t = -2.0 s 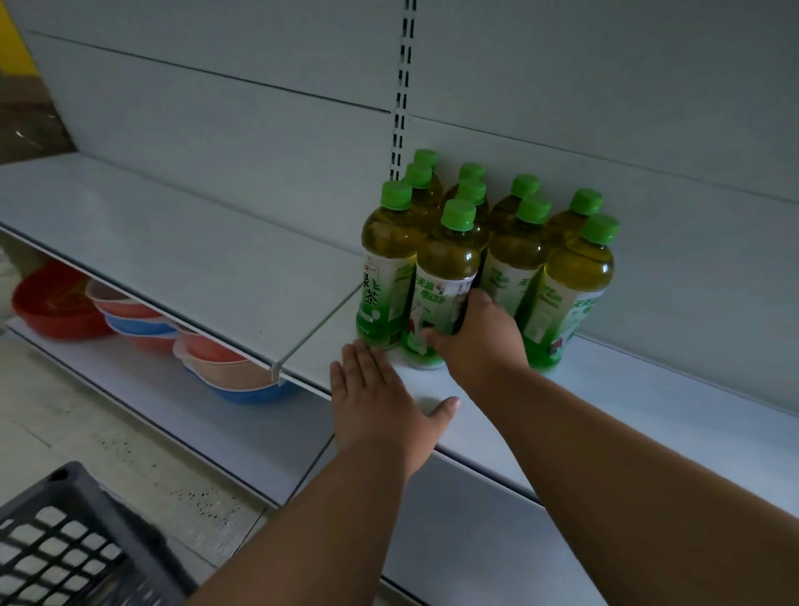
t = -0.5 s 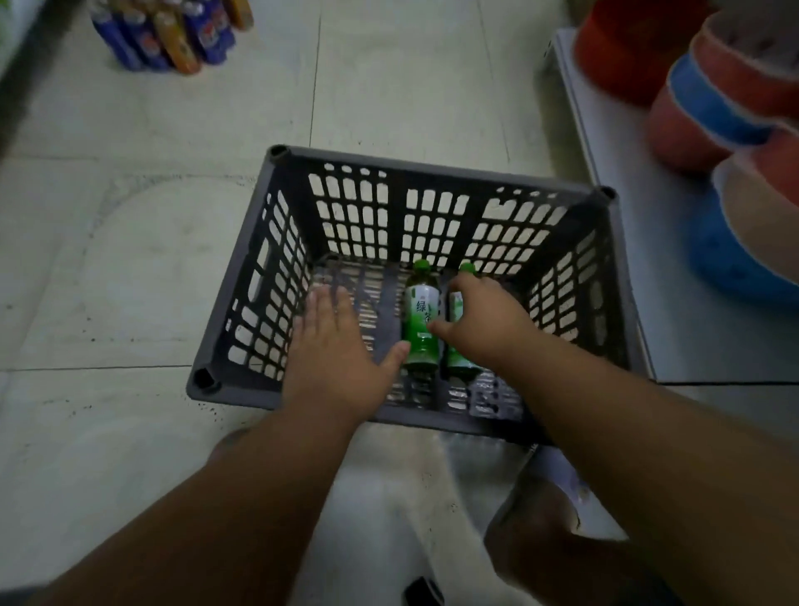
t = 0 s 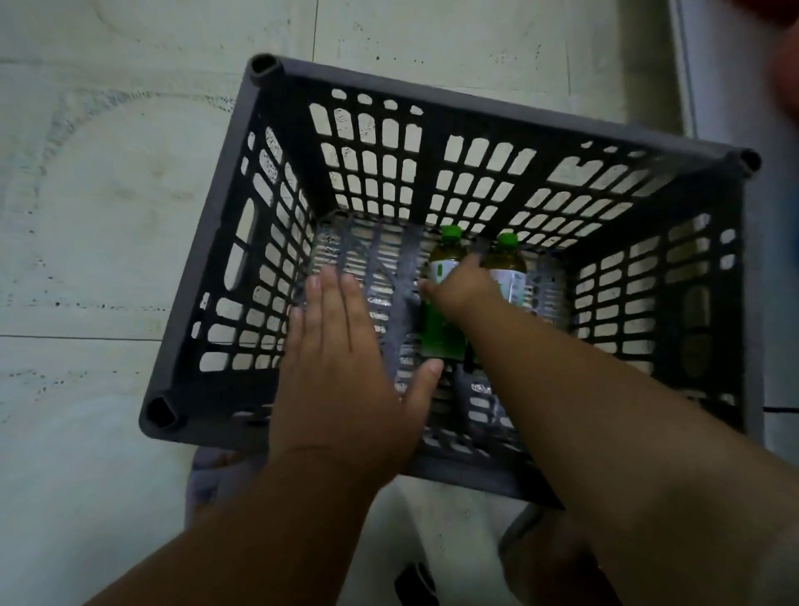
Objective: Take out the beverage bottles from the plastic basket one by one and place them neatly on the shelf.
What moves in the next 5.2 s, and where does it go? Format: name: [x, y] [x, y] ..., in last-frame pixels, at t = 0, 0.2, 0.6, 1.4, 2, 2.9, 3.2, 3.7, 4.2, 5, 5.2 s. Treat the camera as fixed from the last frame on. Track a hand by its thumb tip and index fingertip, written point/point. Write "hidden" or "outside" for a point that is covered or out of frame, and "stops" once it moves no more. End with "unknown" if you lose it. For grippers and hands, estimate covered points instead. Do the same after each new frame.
right hand: [418, 284]/[476, 254] [418, 292]/[467, 253] [426, 296]/[440, 243] unknown

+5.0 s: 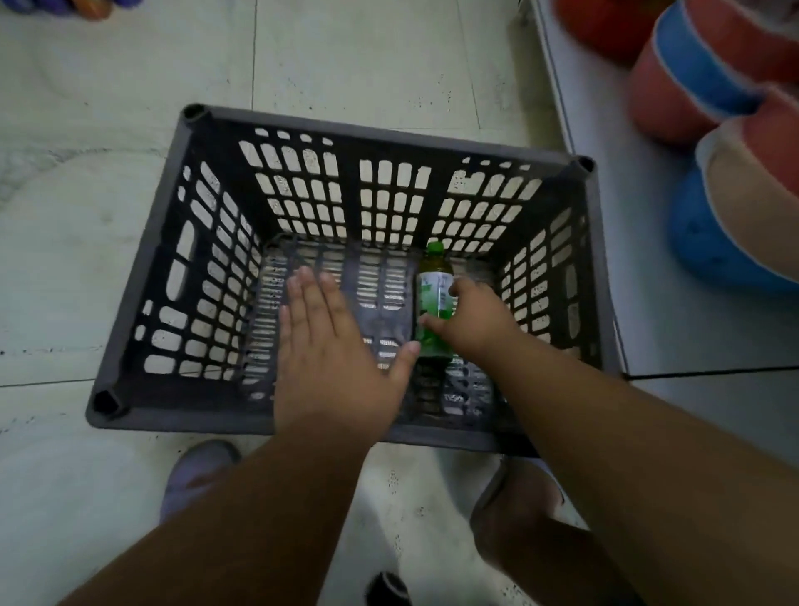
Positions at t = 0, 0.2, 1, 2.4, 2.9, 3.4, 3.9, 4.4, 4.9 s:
green tea bottle: [434, 300] [432, 301] [456, 263] hidden hidden hidden hidden hidden hidden
left hand: [413, 330]/[312, 265] [412, 334]/[318, 269] [425, 344]/[330, 268] unknown
right hand: [420, 323]/[447, 292] [403, 303]/[445, 280] [438, 261]/[439, 238] unknown

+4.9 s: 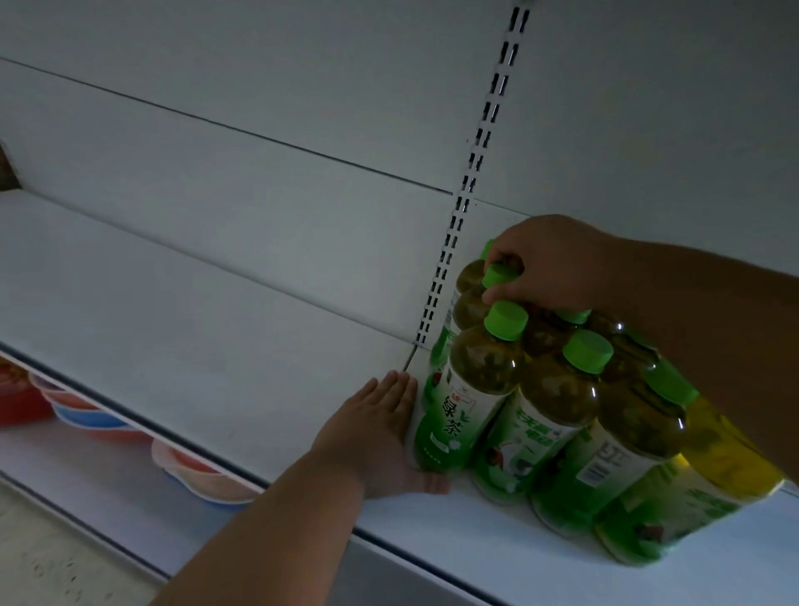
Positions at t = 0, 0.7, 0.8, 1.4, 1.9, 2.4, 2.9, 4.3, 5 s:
green tea bottle: [539, 421] [539, 421] [539, 421] [539, 421] [539, 421] [539, 421] [539, 421] [521, 415] [516, 429]
green tea bottle: [468, 390] [468, 390] [468, 390] [456, 388] [482, 430] stops
green tea bottle: [474, 312] [487, 284] stops
green tea bottle: [549, 337] [549, 337] [549, 337] [549, 337] [549, 337] [549, 337] [546, 317] hidden hidden
left hand: [450, 482]/[417, 371] [452, 482]/[420, 371] [452, 482]/[419, 371] [452, 483]/[425, 375] [451, 486]/[416, 373] [567, 399]/[526, 233] [543, 396]/[533, 253] [529, 402]/[534, 273] [599, 417]/[589, 271]
right hand: [476, 294]/[483, 265] [483, 266]/[502, 251] [486, 275]/[495, 269] [464, 336]/[473, 303] [528, 347]/[526, 300] [593, 295]/[585, 297] [551, 313]/[556, 293] [547, 365]/[553, 333] [640, 341]/[615, 306]

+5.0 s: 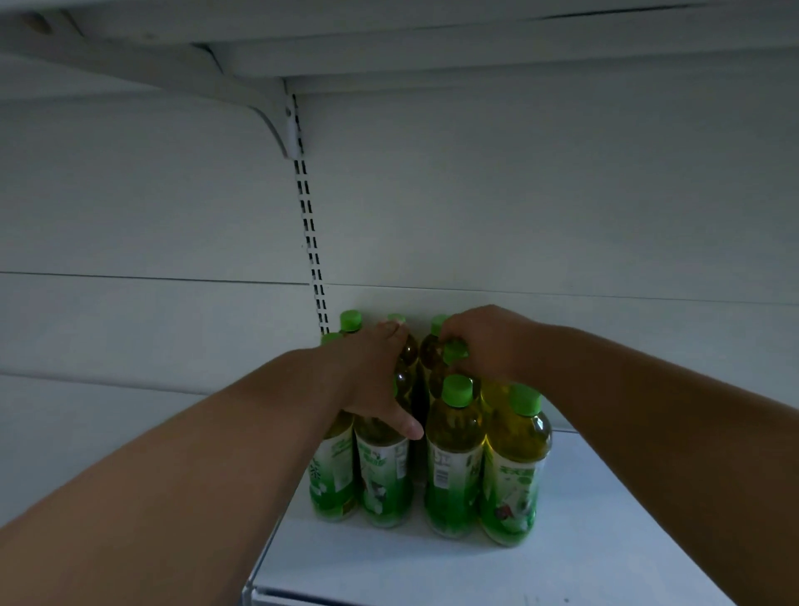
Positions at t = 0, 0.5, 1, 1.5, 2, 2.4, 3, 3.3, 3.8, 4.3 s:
green tea bottle: [514, 466] [514, 466] [514, 466] [514, 466] [514, 466] [514, 466] [514, 466] [514, 466] [499, 464] [500, 467]
green tea bottle: [497, 394] [497, 394] [497, 394] [497, 394] [497, 394] [505, 377] [492, 381] stops
left hand: [421, 433]/[409, 319] [419, 432]/[413, 319] [421, 432]/[410, 316] [418, 432]/[406, 315] [446, 425]/[430, 309] [488, 428]/[460, 318] [481, 429]/[460, 320] [480, 435]/[456, 317] stops
right hand: [451, 363]/[437, 339] [431, 365]/[436, 342] [435, 378]/[443, 367] [433, 414]/[439, 386] [500, 349]/[490, 338] [501, 370]/[499, 353] [483, 367]/[494, 349] [500, 393]/[509, 389] [487, 411]/[507, 391] [485, 419]/[505, 391]

